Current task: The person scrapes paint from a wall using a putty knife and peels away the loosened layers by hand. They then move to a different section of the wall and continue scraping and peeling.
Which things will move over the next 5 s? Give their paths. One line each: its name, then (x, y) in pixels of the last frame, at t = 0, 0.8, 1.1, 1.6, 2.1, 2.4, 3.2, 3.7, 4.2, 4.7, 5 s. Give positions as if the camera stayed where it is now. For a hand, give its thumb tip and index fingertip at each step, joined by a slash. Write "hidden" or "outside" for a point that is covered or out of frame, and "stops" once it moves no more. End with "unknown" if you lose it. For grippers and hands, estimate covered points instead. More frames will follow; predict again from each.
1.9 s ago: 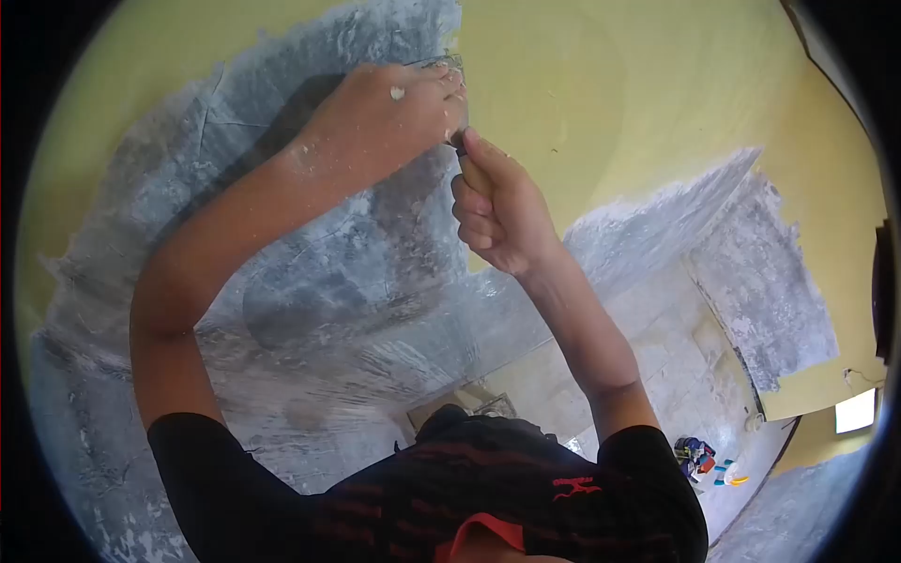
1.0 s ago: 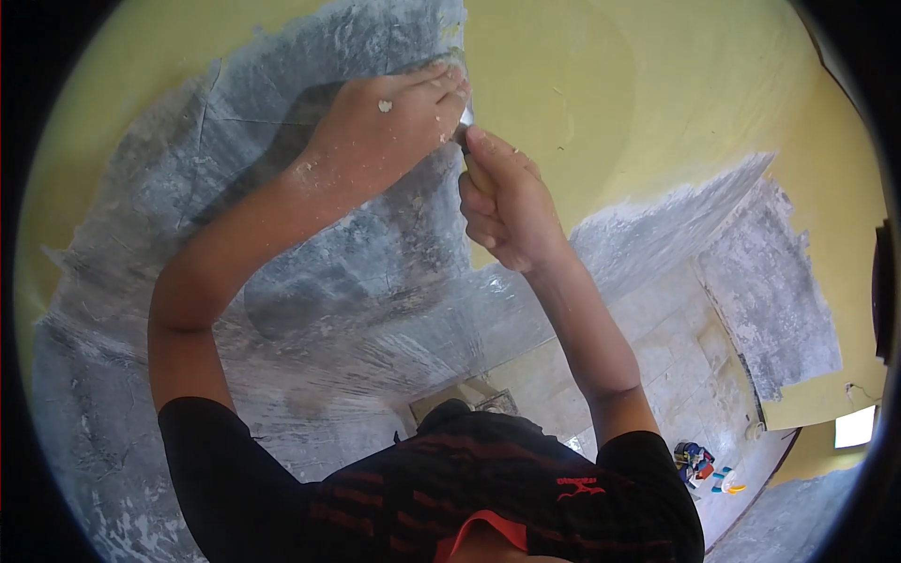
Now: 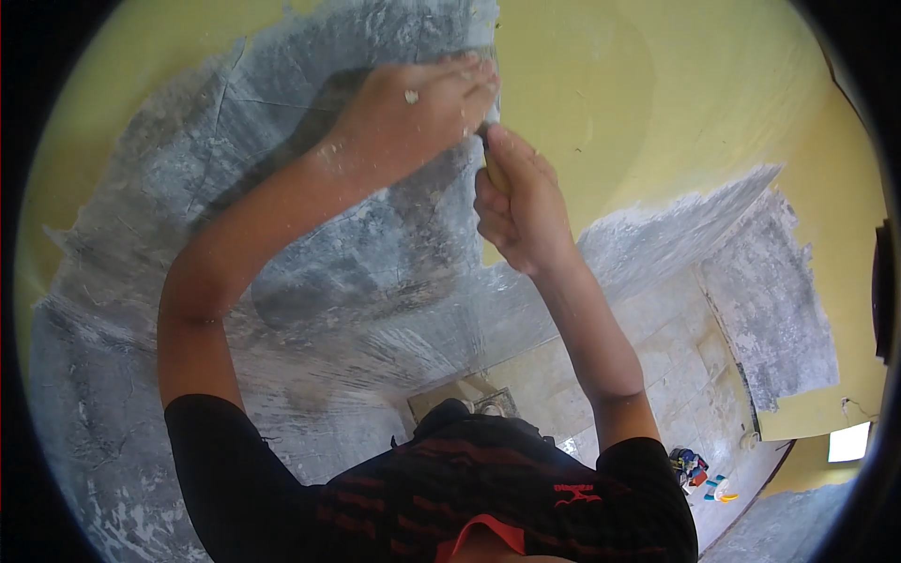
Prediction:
metal putty knife with yellowish handle: (484, 125) (488, 134) (488, 115) (480, 127) (485, 184) (487, 179) (484, 187) (486, 182) (485, 164) (479, 179) (480, 167)
left hand: (456, 100)/(490, 78) (458, 118)/(490, 95) (462, 100)/(491, 77) (459, 110)/(492, 87) (461, 166)/(491, 143) (463, 166)/(494, 142) (465, 163)/(494, 144) (463, 165)/(492, 144) (462, 145)/(491, 126) (458, 162)/(485, 142) (457, 144)/(486, 125)
right hand: (500, 128)/(470, 136) (499, 145)/(482, 162) (502, 125)/(487, 145) (496, 139)/(469, 144) (495, 188)/(472, 200) (503, 179)/(473, 197) (499, 184)/(472, 198) (500, 184)/(470, 202) (500, 167)/(468, 185) (497, 180)/(463, 195) unknown

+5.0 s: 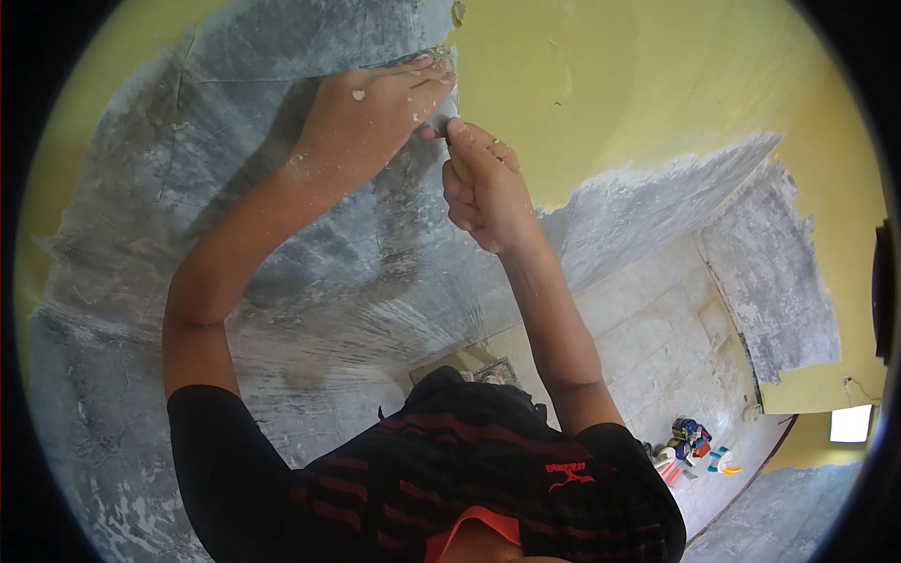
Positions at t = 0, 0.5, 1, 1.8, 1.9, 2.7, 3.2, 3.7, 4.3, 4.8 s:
metal putty knife with yellowish handle: (442, 121) (443, 131) (447, 131) (447, 124) (447, 111) (458, 161) (457, 151) (457, 157) (450, 147) (449, 151)
left hand: (417, 99)/(446, 77) (421, 109)/(449, 84) (424, 113)/(452, 91) (419, 104)/(450, 83) (421, 93)/(449, 71) (433, 149)/(457, 123) (435, 133)/(458, 115) (435, 148)/(458, 122) (431, 134)/(454, 111) (427, 130)/(448, 110)

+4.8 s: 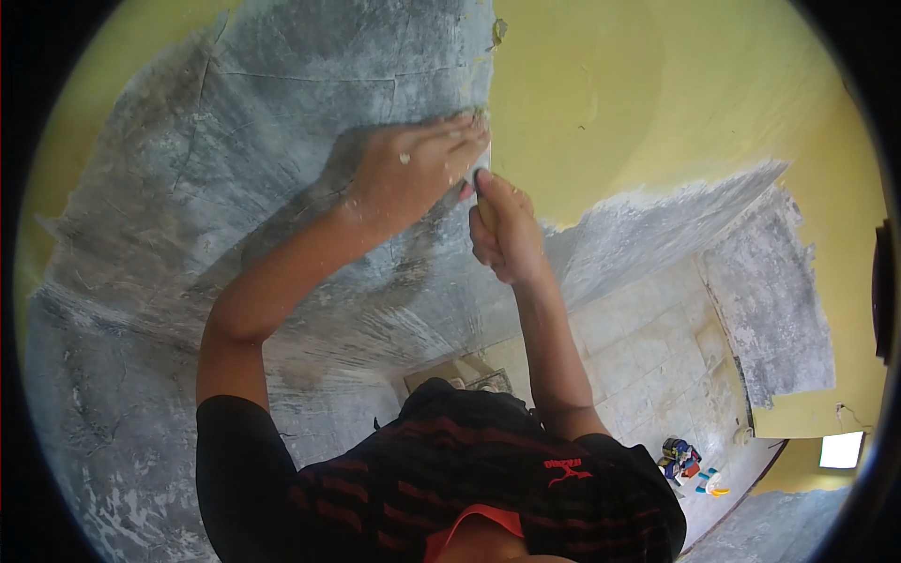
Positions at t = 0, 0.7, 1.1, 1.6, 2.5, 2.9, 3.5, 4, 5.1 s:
metal putty knife with yellowish handle: (477, 169) (478, 136) (494, 103) (497, 90) (488, 224) (488, 212) (481, 192) (485, 182) (489, 178)
left hand: (457, 146)/(480, 128) (457, 116)/(482, 97) (472, 90)/(495, 68) (473, 73)/(492, 52) (474, 221)/(488, 210) (469, 237)/(490, 200) (457, 219)/(485, 174) (460, 208)/(490, 161) (473, 198)/(494, 158)
right hand: (492, 166)/(469, 195) (493, 137)/(467, 169) (509, 108)/(483, 135) (515, 91)/(488, 119) (495, 232)/(480, 256) (494, 220)/(483, 246) (487, 199)/(471, 225) (494, 186)/(477, 216) (499, 179)/(487, 213)

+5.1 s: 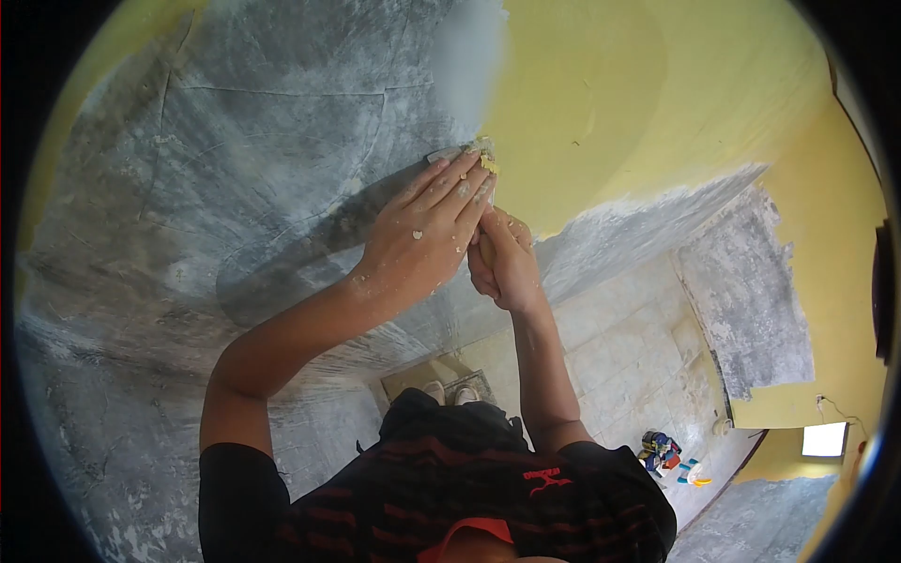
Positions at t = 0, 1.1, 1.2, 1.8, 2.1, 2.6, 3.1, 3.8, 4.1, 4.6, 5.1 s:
metal putty knife with yellowish handle: (481, 201) (502, 144) (505, 134) (507, 76) (505, 107) (510, 90) (512, 62) (517, 59) (512, 83) (517, 68) (481, 225)
left hand: (464, 222)/(488, 180) (482, 162)/(508, 109) (482, 155)/(512, 99) (499, 94)/(524, 32) (489, 122)/(511, 64) (486, 111)/(525, 48) (486, 73)/(527, 7) (491, 65)/(528, 2) (483, 92)/(522, 32) (493, 75)/(529, 17) (456, 261)/(484, 219)
right hand: (492, 201)/(478, 238) (516, 135)/(500, 179) (518, 123)/(502, 170) (532, 61)/(511, 108) (525, 95)/(508, 142) (526, 82)/(508, 128) (530, 50)/(511, 97) (532, 39)/(515, 83) (527, 61)/(510, 107) (533, 50)/(509, 100) (494, 230)/(482, 255)

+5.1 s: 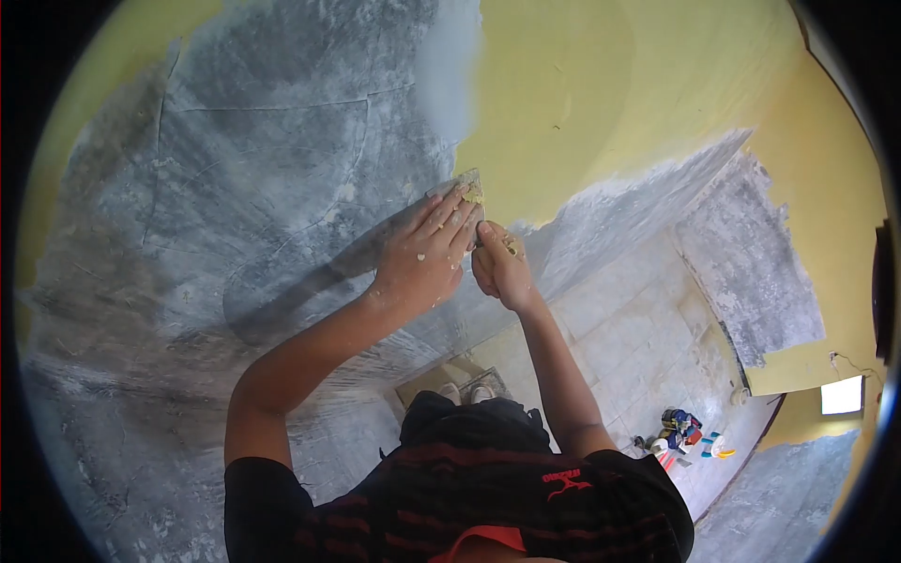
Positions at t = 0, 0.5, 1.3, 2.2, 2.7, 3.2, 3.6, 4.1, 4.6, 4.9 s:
metal putty knife with yellowish handle: (474, 217) (473, 214) (468, 213) (466, 212) (471, 205) (470, 211) (476, 191) (476, 167) (479, 155) (488, 152)
left hand: (454, 254)/(476, 210) (454, 247)/(474, 204) (454, 262)/(471, 209) (456, 240)/(474, 190) (459, 235)/(479, 182) (450, 236)/(476, 190) (454, 212)/(481, 161) (451, 188)/(485, 136) (455, 171)/(489, 117) (464, 174)/(498, 116)
right hand: (487, 220)/(479, 246) (482, 218)/(474, 248) (478, 217)/(475, 249) (481, 203)/(476, 240) (481, 198)/(478, 237) (481, 201)/(476, 240) (489, 176)/(482, 220) (486, 151)/(482, 197) (492, 136)/(488, 182) (500, 135)/(495, 185)

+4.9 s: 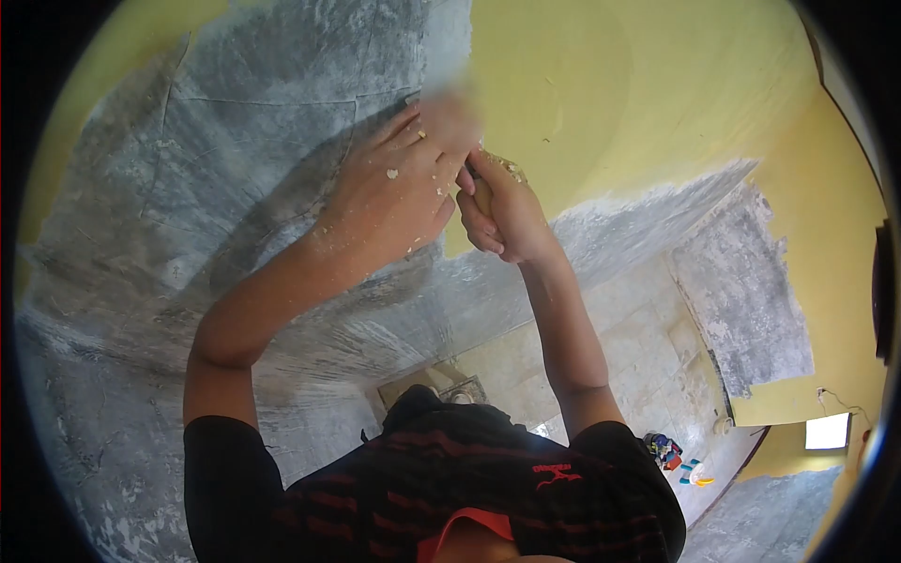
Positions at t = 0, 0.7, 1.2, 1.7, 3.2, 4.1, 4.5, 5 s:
metal putty knife with yellowish handle: (467, 159) (458, 138) (457, 139) (458, 249) (443, 291) (443, 280) stops
left hand: (442, 178)/(479, 124) (433, 163)/(470, 107) (428, 170)/(464, 113) (436, 296)/(458, 248) (442, 306)/(438, 305) (444, 273)/(446, 293) (438, 275)/(446, 288) (438, 274)/(433, 300)
right hand: (481, 143)/(472, 191) (473, 125)/(467, 172) (472, 125)/(464, 172) (466, 255)/(458, 285) (452, 299)/(448, 320) (449, 288)/(447, 315) stops

